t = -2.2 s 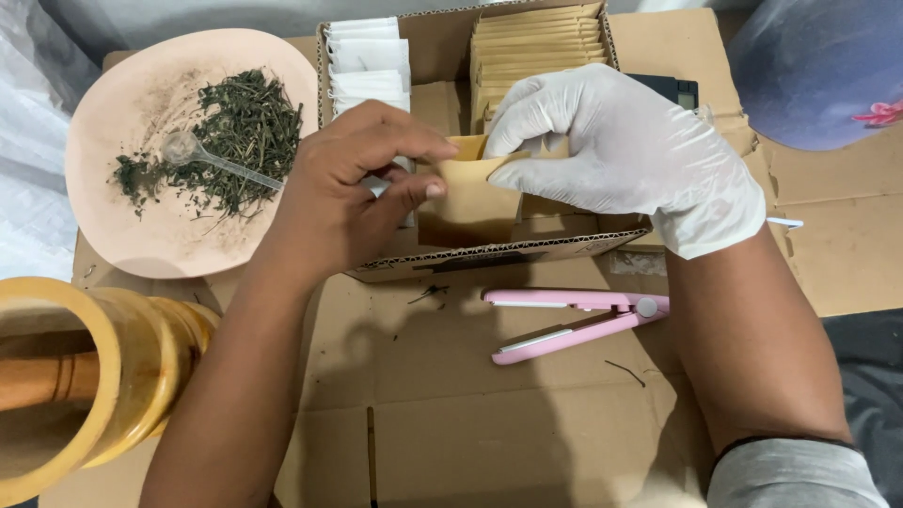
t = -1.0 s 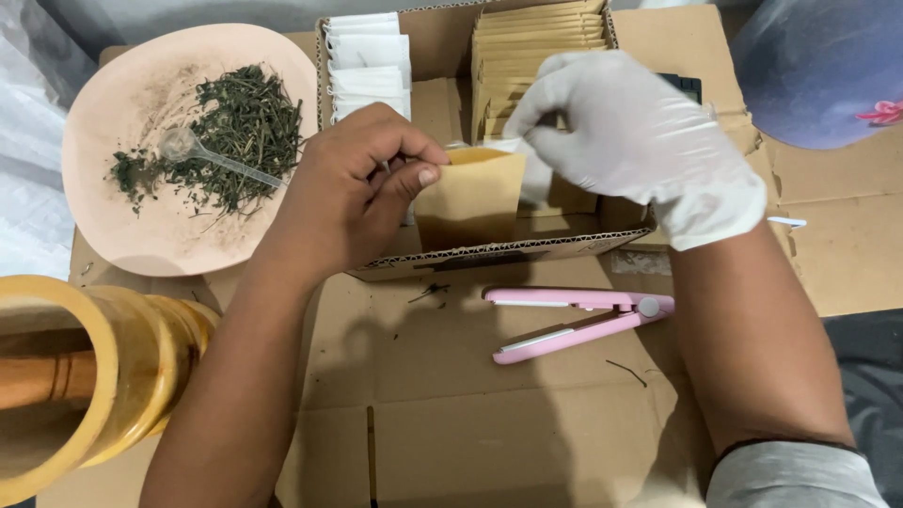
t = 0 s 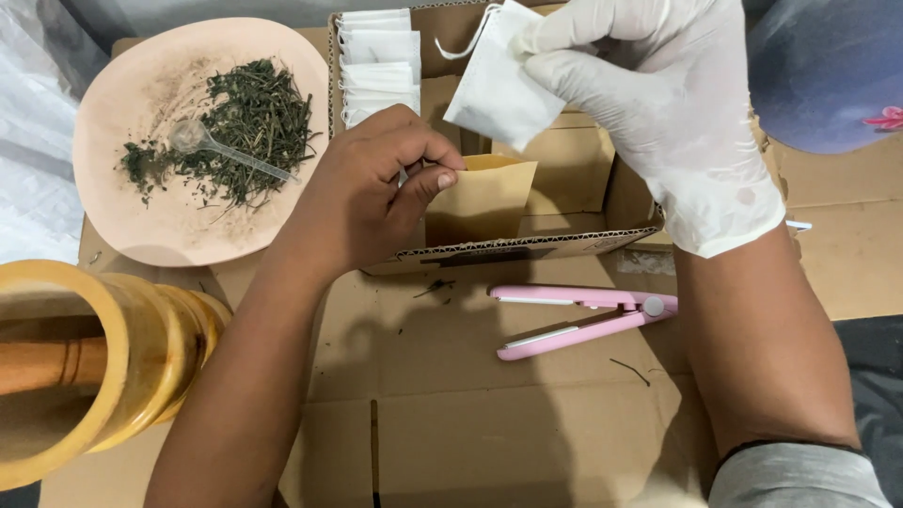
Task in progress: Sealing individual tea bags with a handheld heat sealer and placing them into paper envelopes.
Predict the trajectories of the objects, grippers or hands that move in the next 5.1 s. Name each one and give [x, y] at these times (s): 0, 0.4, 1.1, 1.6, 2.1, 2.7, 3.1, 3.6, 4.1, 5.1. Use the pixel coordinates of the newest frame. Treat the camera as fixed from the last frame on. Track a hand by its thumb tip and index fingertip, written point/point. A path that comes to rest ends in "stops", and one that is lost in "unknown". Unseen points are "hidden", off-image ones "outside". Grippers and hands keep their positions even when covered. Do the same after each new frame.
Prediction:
white tea bag with string: [505, 82] [505, 81] [492, 82] [499, 93] [497, 103] [488, 114] [498, 111] [484, 114] [484, 115] [469, 134]
left hand: [448, 169]/[454, 174] [443, 162]/[457, 169] [442, 154]/[457, 157] [446, 160]/[464, 156] [452, 168]/[466, 164] [451, 166]/[457, 169] [453, 164]/[456, 168] [452, 167]/[428, 164] [434, 155]/[415, 136] [435, 159]/[415, 144]
right hand: [528, 62]/[533, 38] [503, 103]/[526, 31] [499, 113]/[511, 36] [515, 121]/[498, 56] [497, 147]/[484, 70] [489, 160]/[469, 81] [515, 144]/[475, 71] [516, 137]/[463, 76] [506, 133]/[471, 85] [495, 156]/[449, 119]

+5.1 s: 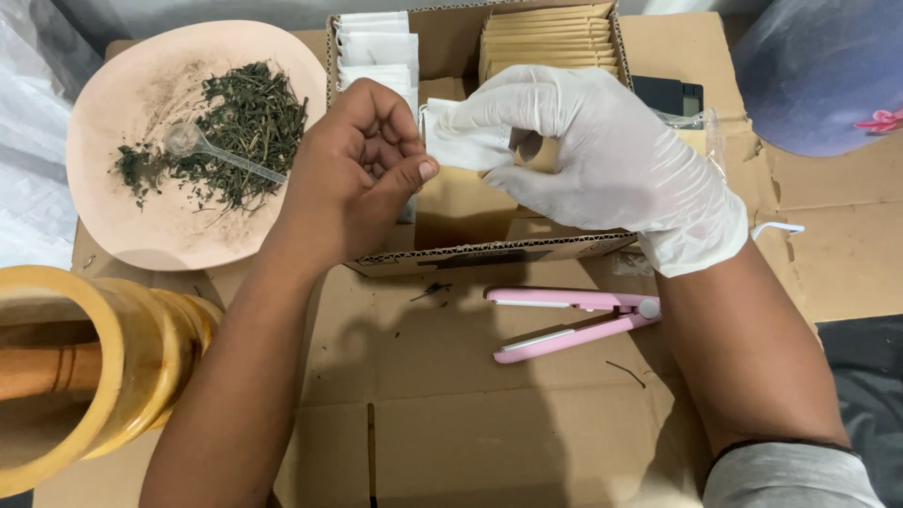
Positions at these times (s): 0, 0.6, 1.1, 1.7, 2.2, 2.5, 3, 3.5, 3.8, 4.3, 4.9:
white tea bag with string: [466, 138] [465, 145] [475, 121] [474, 119] [478, 140] [477, 144] [476, 138] [469, 133] [466, 143] [461, 128] [466, 142]
left hand: [431, 162]/[412, 147] [426, 159]/[404, 146] [426, 155]/[403, 142] [431, 157]/[403, 138] [439, 161]/[400, 141] [438, 164]/[401, 141] [430, 156]/[401, 137] [428, 154]/[406, 128] [429, 154]/[407, 133] [432, 163]/[411, 118] [430, 163]/[410, 127]
right hand: [491, 160]/[445, 123] [486, 166]/[440, 122] [482, 144]/[456, 48] [484, 143]/[465, 18] [496, 174]/[435, 37] [494, 178]/[454, 39] [495, 165]/[446, 34] [493, 163]/[455, 19] [467, 148]/[456, 36] [486, 118]/[466, 17] [483, 169]/[439, 42]

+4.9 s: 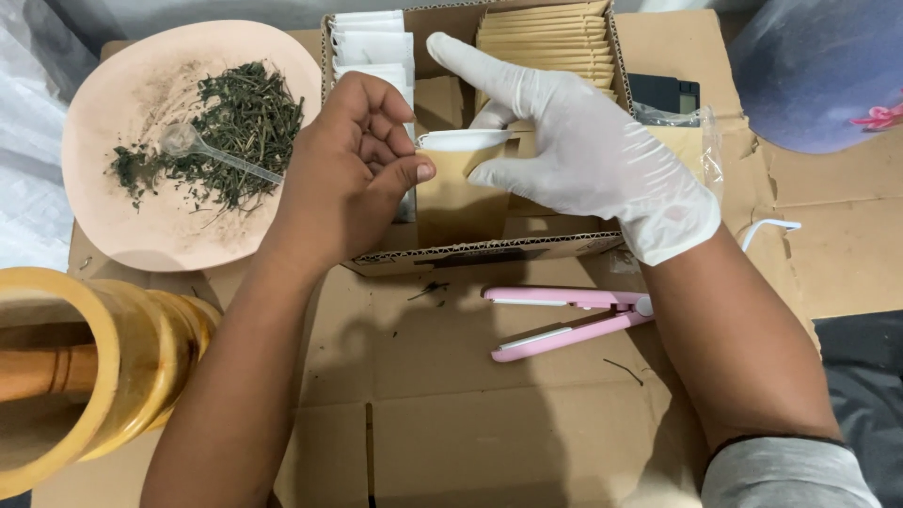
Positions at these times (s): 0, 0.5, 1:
brown paper envelope: [463, 196] [474, 164] [458, 167]
white tea bag with string: [463, 141] [482, 111] [460, 115]
left hand: [427, 163]/[406, 126] [441, 179]/[418, 122] [423, 174]/[409, 134]
right hand: [479, 169]/[435, 41] [489, 142]/[460, 12] [478, 151]/[450, 23]

